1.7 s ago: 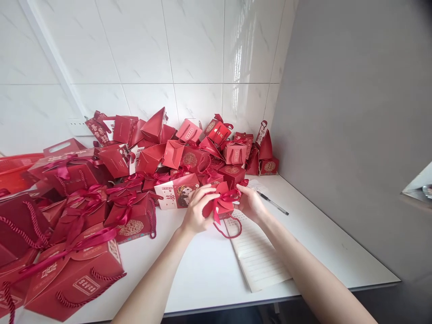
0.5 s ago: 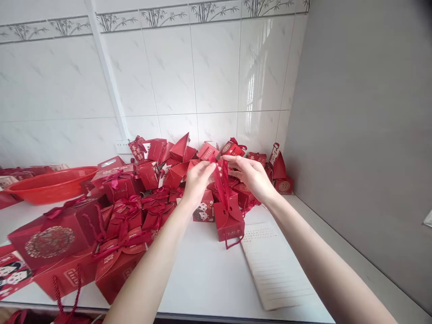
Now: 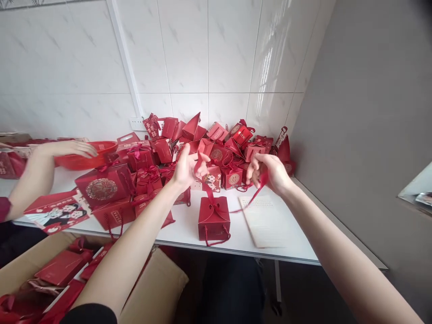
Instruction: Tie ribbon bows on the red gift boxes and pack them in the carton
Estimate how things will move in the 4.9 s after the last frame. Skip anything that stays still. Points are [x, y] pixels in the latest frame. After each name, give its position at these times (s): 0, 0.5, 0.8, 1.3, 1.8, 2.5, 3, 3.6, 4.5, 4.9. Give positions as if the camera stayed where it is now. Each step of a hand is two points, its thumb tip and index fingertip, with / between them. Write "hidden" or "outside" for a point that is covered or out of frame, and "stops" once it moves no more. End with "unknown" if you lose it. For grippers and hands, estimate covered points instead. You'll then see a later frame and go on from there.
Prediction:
red gift box with ribbon and rope handle: [214, 219] [214, 225] stops
left hand: [190, 141]/[207, 159] [210, 205]/[214, 202] [210, 208]/[210, 210] [211, 208]/[213, 209] [210, 207]/[211, 208] [208, 204]/[207, 206] [214, 208]/[211, 209] [213, 207]/[210, 209] [214, 208]/[213, 209] [215, 208]/[215, 208]
right hand: [251, 154]/[257, 170] [219, 203]/[219, 212] [217, 208]/[215, 213] [222, 209]/[220, 212] [219, 208]/[218, 207] [213, 212]/[216, 210] [215, 210]/[219, 210] [217, 213]/[223, 209] [220, 203]/[224, 209] [220, 199]/[228, 208]

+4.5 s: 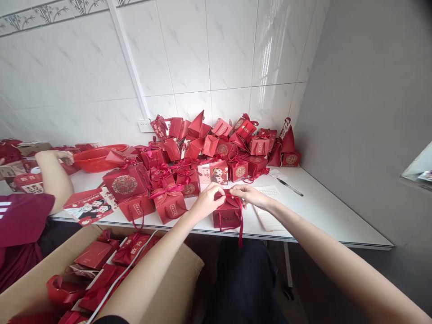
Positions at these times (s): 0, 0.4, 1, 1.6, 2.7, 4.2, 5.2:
left hand: [223, 196]/[223, 198] [225, 196]/[225, 196] [225, 197]/[224, 195] [223, 196]/[223, 197] [223, 188]/[220, 188] [217, 186]/[215, 184] [199, 180]/[199, 187]
right hand: [229, 191]/[233, 197] [229, 187]/[236, 196] [227, 191]/[233, 196] [230, 188]/[236, 198] [236, 191]/[237, 191] [236, 183]/[238, 188] [286, 168]/[286, 170]

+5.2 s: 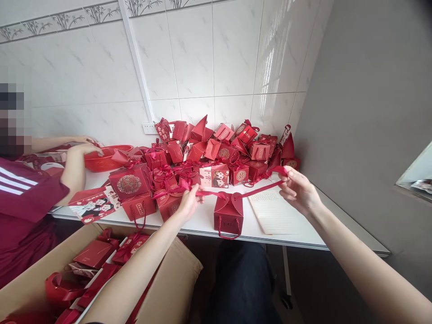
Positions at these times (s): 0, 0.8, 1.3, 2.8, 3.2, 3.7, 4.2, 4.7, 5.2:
left hand: [201, 183]/[201, 189] [203, 195]/[198, 200] [190, 177]/[187, 177] [223, 201]/[218, 203] [223, 199]/[219, 204] [222, 197]/[216, 202] [217, 196]/[209, 201] [211, 189]/[203, 193] [194, 192]/[185, 200]
right hand: [286, 173]/[286, 175] [300, 172]/[300, 176] [273, 179]/[272, 183] [271, 178]/[267, 206] [243, 200]/[246, 209] [243, 204]/[250, 210] [256, 188]/[265, 198] [266, 179]/[275, 189] [276, 173]/[284, 178]

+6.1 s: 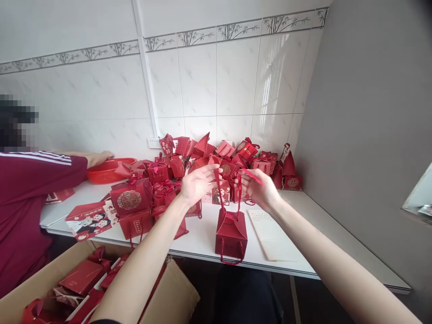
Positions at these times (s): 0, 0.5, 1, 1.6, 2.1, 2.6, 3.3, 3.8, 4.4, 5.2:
red gift box with ribbon and rope handle: [231, 234] [225, 235] stops
left hand: [208, 175]/[218, 166] [215, 167]/[212, 165] [228, 176]/[231, 163] [227, 164]/[227, 170] [217, 162]/[220, 167] [224, 167]/[230, 171] [219, 165]/[226, 170] [213, 166]/[219, 168] [198, 177]/[204, 176] [171, 212]/[171, 214]
right hand: [247, 170]/[243, 172] [232, 175]/[231, 173] [228, 168]/[230, 180] [226, 165]/[229, 167] [226, 186]/[226, 192] [224, 186]/[226, 184] [226, 171]/[224, 173] [230, 170]/[236, 161] [241, 177]/[243, 180] [270, 201]/[273, 202]

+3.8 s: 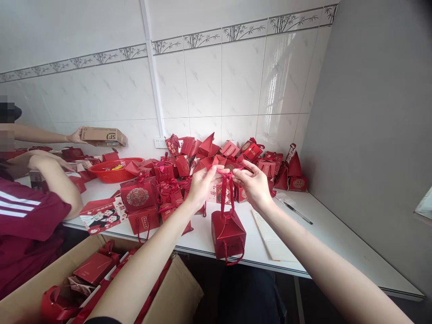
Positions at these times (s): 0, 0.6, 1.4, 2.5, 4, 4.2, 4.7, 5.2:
left hand: [218, 165]/[224, 167] [203, 175]/[209, 174] [176, 209]/[177, 211] unknown
right hand: [235, 169]/[241, 161] [245, 176]/[247, 180] [275, 200]/[278, 202] [248, 167]/[250, 167] [247, 219]/[255, 225] [247, 215]/[257, 222] [250, 227]/[256, 237] [244, 211]/[253, 221]

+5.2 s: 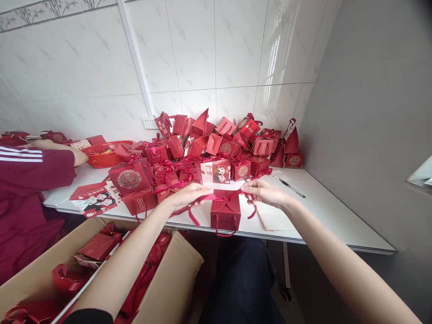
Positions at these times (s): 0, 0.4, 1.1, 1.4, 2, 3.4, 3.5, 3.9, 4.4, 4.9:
red gift box with ribbon and rope handle: [225, 211] [226, 212] [233, 209] [239, 203] [235, 207] [237, 212] stops
left hand: [213, 191]/[209, 199] [208, 166]/[211, 167] [231, 137]/[231, 149] [219, 135]/[221, 149] [232, 195]/[239, 189] [233, 196]/[234, 199] stops
right hand: [240, 189]/[249, 198] [244, 161]/[241, 165] [241, 139]/[249, 160] [257, 141]/[265, 161] [240, 192]/[238, 195] [239, 196]/[238, 199] [239, 196]/[237, 199] [241, 199]/[239, 200] stops

